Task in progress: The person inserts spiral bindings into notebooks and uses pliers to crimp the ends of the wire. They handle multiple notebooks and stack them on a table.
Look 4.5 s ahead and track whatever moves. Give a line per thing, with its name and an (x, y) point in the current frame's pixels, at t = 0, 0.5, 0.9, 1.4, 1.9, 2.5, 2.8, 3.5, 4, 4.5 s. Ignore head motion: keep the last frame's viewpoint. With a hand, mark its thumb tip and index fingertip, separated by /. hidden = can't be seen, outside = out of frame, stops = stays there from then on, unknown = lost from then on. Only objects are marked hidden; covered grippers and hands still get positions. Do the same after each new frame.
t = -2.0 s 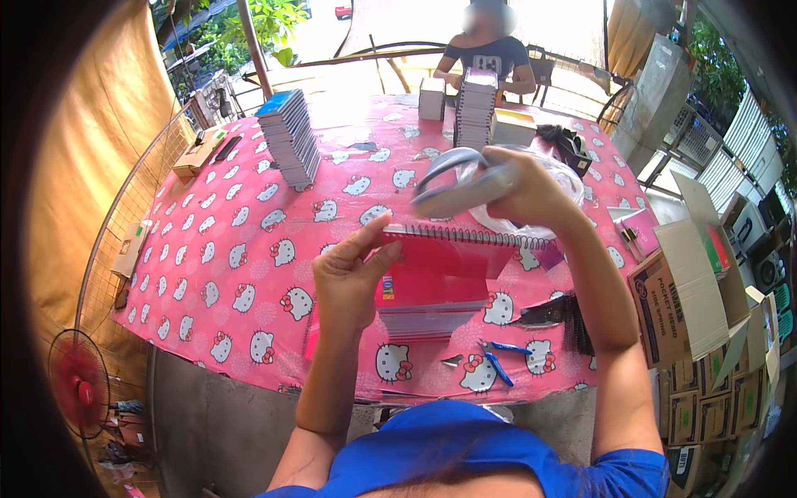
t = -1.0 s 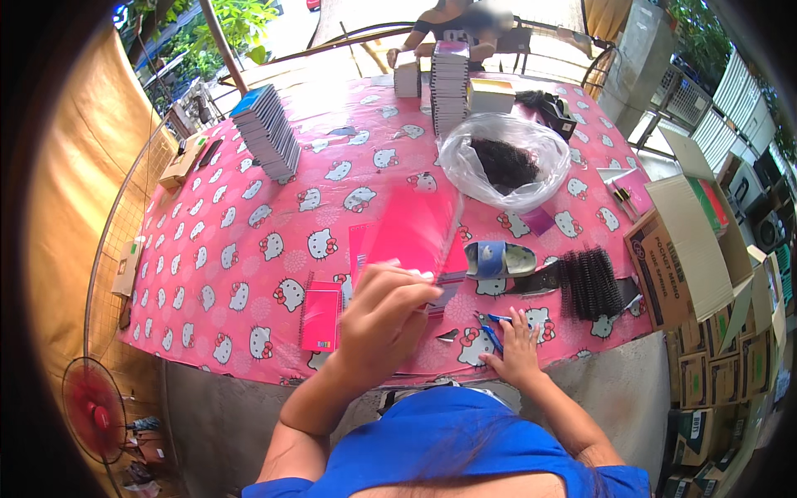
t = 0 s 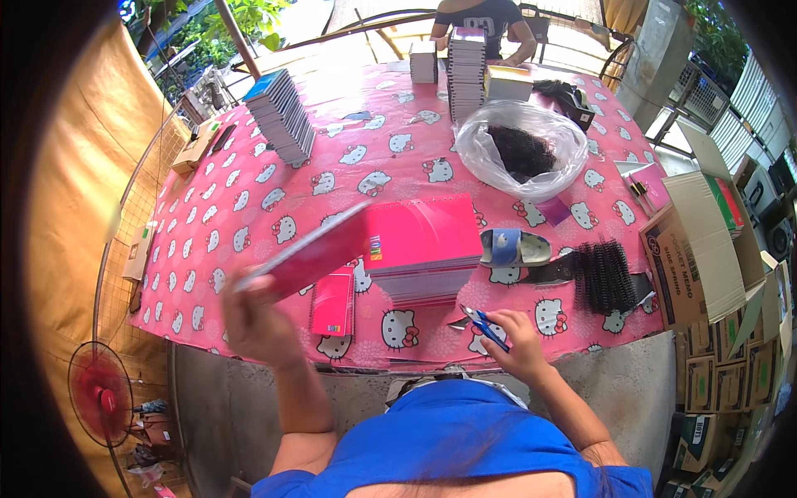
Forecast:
pink notebook: (423, 232) (423, 232) (468, 223) (481, 225) (508, 245) (516, 243) (492, 236) (501, 242) (510, 241) (523, 255)
left hand: (251, 278)/(243, 268) (334, 266)/(329, 254) (404, 201)/(401, 199) (395, 178)/(398, 170) (410, 190)/(401, 178) (412, 185)/(408, 171) (410, 183)/(403, 169) (411, 183)/(407, 167) (415, 182)/(411, 170) (423, 187)/(421, 172)
right hand: (481, 344)/(486, 315) (586, 255)/(608, 262) (604, 254)/(610, 251) (602, 237)/(608, 231) (462, 191)/(471, 186) (449, 194)/(451, 177) (449, 196)/(451, 182) (438, 196)/(444, 184) (448, 206)/(458, 188) (445, 196)/(450, 171)

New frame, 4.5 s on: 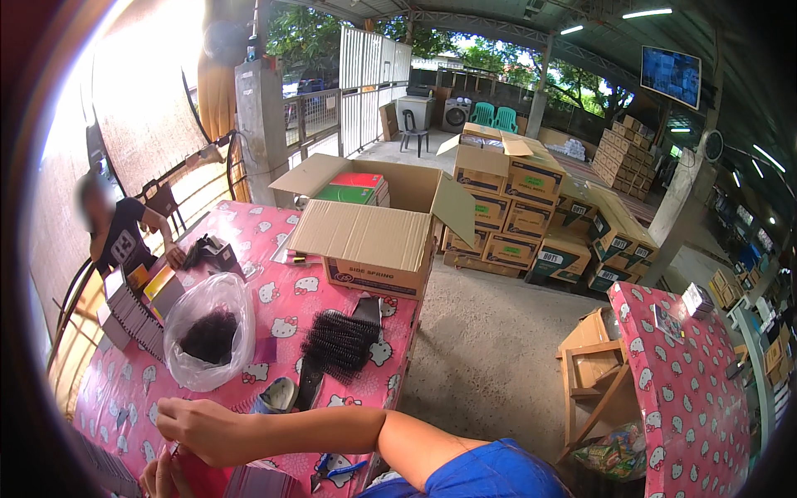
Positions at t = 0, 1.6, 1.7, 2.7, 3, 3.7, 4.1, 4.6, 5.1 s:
blue slide sandal: (275, 397) (227, 366) (213, 347) (162, 378) (214, 387) (268, 427) stops
blue-handled pliers: (330, 471) (330, 471) (330, 471) (330, 471) (330, 471) (296, 459) (267, 473) (275, 482) (336, 463)
black spiral coil: hidden (216, 417) (219, 410) (185, 438) (190, 437) (215, 450) (217, 448) (221, 448) hidden
left hand: (173, 459)/(164, 449) (189, 465)/(170, 459) (189, 463)/(171, 459) (178, 482)/(153, 470) (182, 484)/(160, 471) (236, 482)/(221, 481) stops
right hand: (186, 449)/(171, 432) (249, 382)/(237, 365) (233, 374)/(220, 357) (176, 406)/(151, 394) (230, 385)/(217, 370) (301, 479)/(271, 457) (273, 491)/(243, 468) (270, 486)/(257, 482) outside

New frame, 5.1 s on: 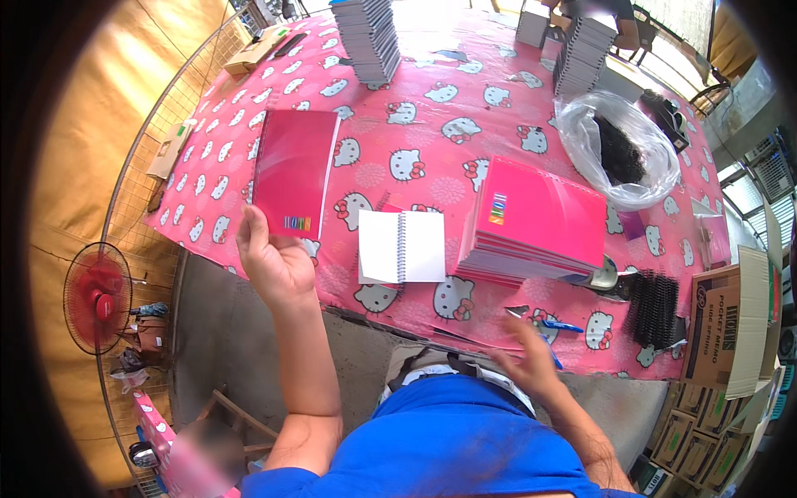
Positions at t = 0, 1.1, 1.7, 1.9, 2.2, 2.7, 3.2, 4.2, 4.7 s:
blue slide sandal: (598, 273) (598, 273) (598, 273) (598, 273) (598, 273) (598, 273) (598, 273) (598, 273) (622, 238)
pink notebook: (294, 173) (387, 242) stops
pink notebook: (542, 212) (542, 212) (542, 212) (542, 212) (542, 212) (554, 199) (592, 226) (575, 211) (580, 213)
black spiral coil: (255, 159) (408, 248) (408, 248) (408, 248) (408, 248) hidden hidden hidden hidden
black spiral coil: hidden hidden hidden hidden hidden (657, 243) (654, 236) (632, 216) (627, 219)
left hand: (249, 201)/(257, 198) (318, 238)/(315, 198) unknown
right hand: (484, 356)/(494, 319) (571, 319)/(576, 309) (668, 314)/(677, 315) (664, 309)/(672, 310) (679, 309)/(681, 307) (654, 249)/(659, 232) (650, 236)/(647, 221) (633, 224)/(642, 216) (623, 225)/(637, 222)

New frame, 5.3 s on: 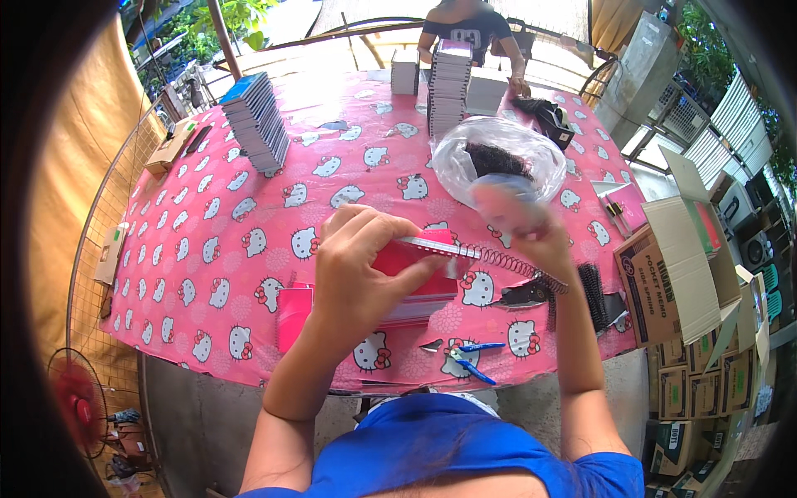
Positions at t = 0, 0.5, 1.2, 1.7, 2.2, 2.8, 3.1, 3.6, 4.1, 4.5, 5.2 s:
blue slide sandal: (508, 205) (577, 197) (417, 177) (482, 283) stops
blue-handled pliers: (467, 356) (467, 356) (467, 356) (467, 356) (472, 344) (443, 343) (434, 355) (456, 358) stops
pink notebook: (405, 255) (406, 255) (393, 254) (393, 248) (401, 255) (395, 264) (401, 262) (265, 254) (295, 327) (288, 323) (288, 323)
pink notebook: (432, 284) (432, 284) (432, 284) (432, 284) (432, 284) (432, 284) (432, 284) (432, 284) (432, 284) (432, 284) (403, 263)
black spiral coil: (501, 260) (493, 257) (412, 235) (416, 224) (442, 259) (432, 259) (437, 259) (265, 240) (311, 326) (315, 319) hidden
left hand: (429, 260)/(408, 235) (437, 257)/(415, 225) (358, 242)/(345, 206) (381, 232)/(367, 206) (415, 306)/(413, 298) (398, 312)/(413, 306) (399, 314)/(412, 312) (238, 276)/(223, 259) (300, 299)/(306, 276) (317, 210)/(321, 187) (410, 241)/(418, 220)
right hand: (510, 242)/(510, 218) (511, 224)/(499, 194) (454, 195)/(442, 165) (484, 319)/(496, 290) (465, 359)/(476, 337) (437, 357)/(454, 316) (449, 355)/(434, 350) (482, 349)/(491, 325) (601, 287)/(608, 289) (608, 278)/(615, 271) (495, 263)/(493, 234)

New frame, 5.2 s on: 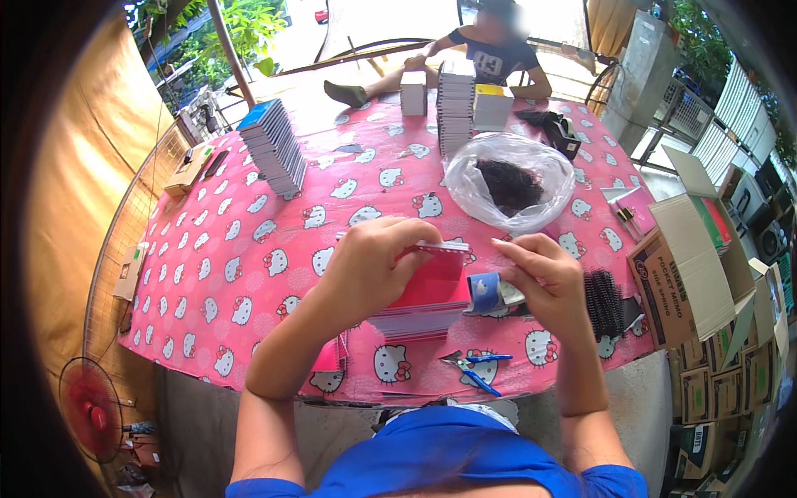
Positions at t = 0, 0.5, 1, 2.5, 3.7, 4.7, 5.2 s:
blue slide sandal: (496, 293) (496, 293) (496, 293) (496, 293) (562, 175) (432, 189) (445, 193)
pink notebook: (421, 274) (431, 268) (422, 266) (417, 269) (426, 261) (430, 254) (432, 245)
black spiral coil: (517, 250) (501, 249) (490, 242) (494, 259) (513, 273) (441, 237) (443, 227)
left hand: (427, 253)/(435, 234) (453, 256)/(442, 249) (446, 255)/(439, 243) (448, 264)/(439, 247) (454, 265)/(435, 248) (390, 245)/(376, 217) (390, 252)/(379, 227)
right hand: (509, 272)/(505, 244) (482, 259)/(484, 240) (489, 252)/(487, 233) outside (510, 219)/(501, 192) (474, 214)/(454, 178) (486, 211)/(484, 191)

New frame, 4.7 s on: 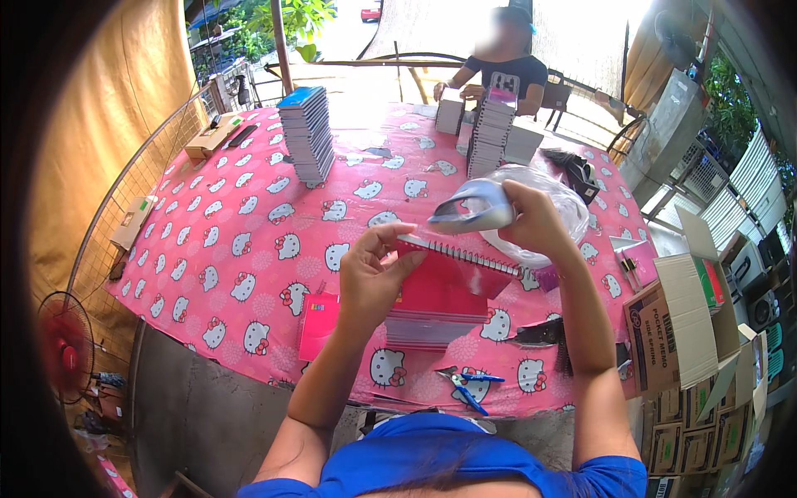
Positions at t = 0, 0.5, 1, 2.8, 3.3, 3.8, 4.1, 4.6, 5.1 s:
blue slide sandal: (473, 209) (475, 214) (508, 300) (508, 300) (508, 300) (508, 300) (508, 300) (508, 300) (581, 237)
pink notebook: (451, 268) (454, 260) (442, 275) (329, 308) stops
pink notebook: (438, 301) (438, 301) (438, 301) (436, 289) (463, 275) (460, 273) (457, 272) (464, 285) (466, 278)
black spiral coil: (463, 254) (466, 246) (469, 283) hidden hidden hidden hidden hidden hidden
black spiral coil: hidden hidden hidden hidden (523, 278) (507, 270) (499, 265) (534, 293) (541, 295)
left hand: (415, 253)/(405, 225) (412, 260)/(406, 234) (452, 320)/(449, 311) (451, 261)/(448, 258) (466, 271)/(464, 256) (470, 269)/(464, 258) (465, 269)/(464, 257) (454, 279)/(458, 244) (466, 275)/(458, 257)
right hand: (493, 238)/(481, 202) (500, 237)/(501, 219) (461, 390)/(475, 363) (601, 321)/(607, 324) (515, 290)/(518, 268) (500, 275)/(502, 258) (486, 270)/(498, 259) (536, 271)/(538, 251) (531, 262)/(529, 230)

